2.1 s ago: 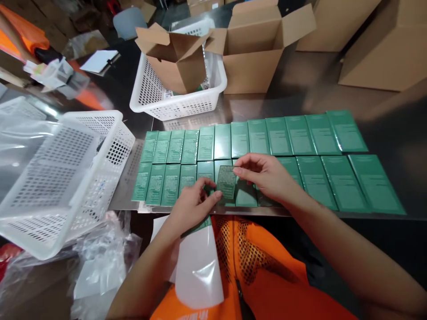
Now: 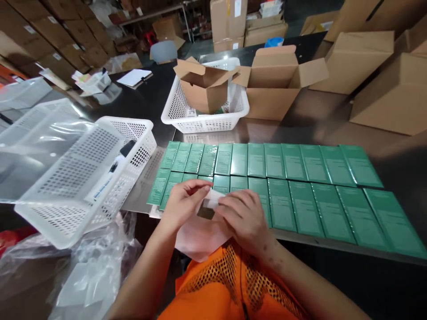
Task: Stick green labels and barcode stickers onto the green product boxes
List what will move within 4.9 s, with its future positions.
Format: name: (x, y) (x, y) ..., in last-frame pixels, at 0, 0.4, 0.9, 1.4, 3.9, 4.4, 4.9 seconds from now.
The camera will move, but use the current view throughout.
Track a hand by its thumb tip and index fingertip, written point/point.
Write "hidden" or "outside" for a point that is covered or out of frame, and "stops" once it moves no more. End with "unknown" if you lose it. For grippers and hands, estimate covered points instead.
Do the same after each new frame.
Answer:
white label backing sheet: (202, 229) (206, 217) (204, 218) (206, 210) hidden hidden hidden
green label sticker: (213, 199) (244, 248) (244, 157) (240, 160) (238, 163) (238, 163) hidden
left hand: (212, 188)/(213, 186) (195, 177)/(194, 175) (237, 166)/(231, 175) (234, 168)/(229, 175) (178, 232)/(193, 229) unknown
right hand: (223, 210)/(215, 213) (260, 240)/(264, 248) (245, 146)/(247, 145) (241, 151)/(241, 151) (237, 151)/(241, 149) (240, 152)/(241, 152) (242, 151)/(242, 153)

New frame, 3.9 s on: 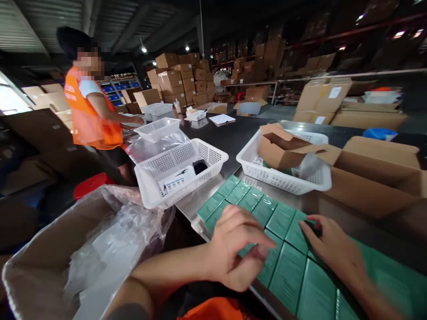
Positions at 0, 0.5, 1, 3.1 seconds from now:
right hand: (302, 221)/(306, 221) (303, 224)/(303, 225) (306, 224)/(304, 225) (287, 281)/(278, 273)

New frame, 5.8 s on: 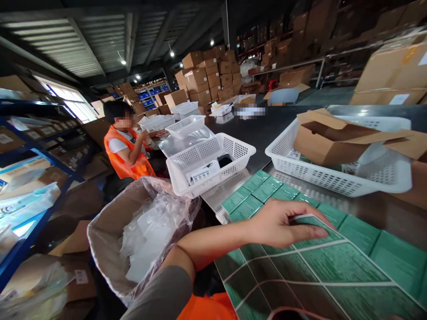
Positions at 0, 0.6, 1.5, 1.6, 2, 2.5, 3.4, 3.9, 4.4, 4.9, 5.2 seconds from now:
sheet of green labels: (300, 276) (272, 257) (265, 257) (270, 271) outside outside (316, 293) (299, 269) (296, 266) (291, 254) (307, 283)
green label sticker: hidden (326, 279) outside outside outside outside outside stops
green label sticker: hidden hidden hidden hidden hidden hidden (328, 282) (322, 276) (318, 267) outside outside
left hand: (335, 239)/(334, 231) (308, 222)/(299, 216) (278, 202)/(274, 203) unknown

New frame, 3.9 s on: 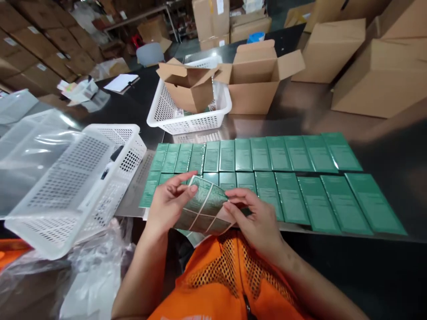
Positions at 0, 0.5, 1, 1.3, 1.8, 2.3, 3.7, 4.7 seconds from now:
sheet of green labels: (202, 210) (198, 211) (196, 202) (213, 210) (219, 209) (221, 207) (221, 215) (240, 220)
green label sticker: (215, 199) (210, 196) (246, 201) (248, 149) (245, 156) stops
green label sticker: hidden hidden hidden hidden hidden hidden (219, 191) (318, 237)
left hand: (199, 186)/(196, 174) (194, 183)/(188, 188) (191, 162)/(189, 170) (240, 157)/(236, 165) (241, 163)/(234, 170) (240, 165)/(234, 169) (195, 161)/(207, 160) (229, 178)/(231, 174)
right hand: (227, 203)/(225, 192) (226, 195)/(221, 195) (255, 204)/(252, 207) (251, 135)/(254, 136) (247, 146)/(247, 146) (246, 147)/(247, 148) (232, 187)/(228, 187) (349, 215)/(344, 219)

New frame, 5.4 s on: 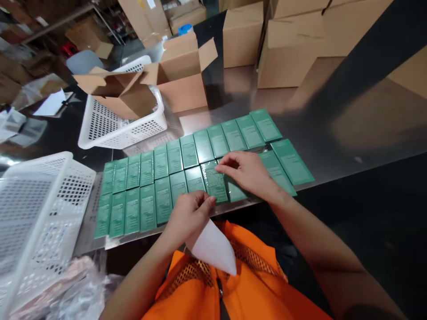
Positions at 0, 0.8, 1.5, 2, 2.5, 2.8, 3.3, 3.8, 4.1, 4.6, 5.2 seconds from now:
sheet of green labels: (212, 246) (213, 240) (166, 202) (156, 190) (165, 205) (169, 208) (173, 206) (159, 203) (174, 222) (184, 219) (186, 214)
green label sticker: hidden hidden (164, 200) (149, 201) (167, 203) (174, 203) (185, 199) (198, 135) (198, 136) (201, 144) (202, 145)
green label sticker: hidden hidden (170, 211) (156, 203) (164, 207) (170, 203) (173, 197) hidden hidden hidden hidden
left hand: (214, 196)/(209, 211) (215, 198)/(209, 211) (121, 168)/(134, 161) (139, 197)/(99, 174) (142, 201)/(137, 182) (151, 199)/(150, 195) (150, 180)/(145, 194) (151, 151)/(155, 163) (194, 150)/(194, 155) (202, 156)/(196, 164) (202, 157)/(197, 163)
right hand: (215, 168)/(218, 169) (214, 173)/(217, 169) (190, 198)/(200, 167) (182, 195)/(173, 181) (189, 201)/(184, 185) (195, 189)/(193, 189) (204, 185)/(202, 189) (216, 135)/(219, 136) (200, 128)/(203, 126) (203, 138)/(204, 136) (204, 140)/(203, 136)

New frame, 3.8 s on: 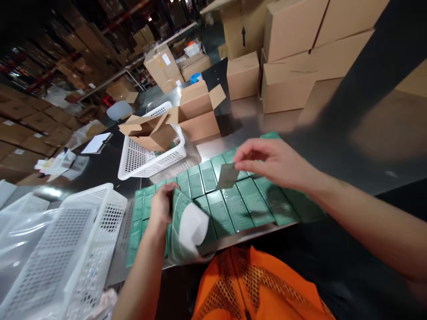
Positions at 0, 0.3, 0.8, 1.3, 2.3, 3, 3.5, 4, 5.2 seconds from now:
sheet of green labels: (187, 229) (201, 249) (210, 247) (211, 241) (145, 277) (152, 258) (161, 265) (180, 280) (197, 239)
green label sticker: (228, 176) (219, 166) (220, 171) (221, 171) (206, 178) stops
left hand: (178, 181)/(181, 191) (214, 177)/(214, 181) (220, 180)/(216, 189) (221, 181)/(216, 187) (116, 232)/(124, 230) (139, 210)/(134, 219) unknown
right hand: (236, 168)/(238, 168) (217, 157)/(220, 155) (220, 164)/(220, 162) (221, 165)/(220, 162) unknown

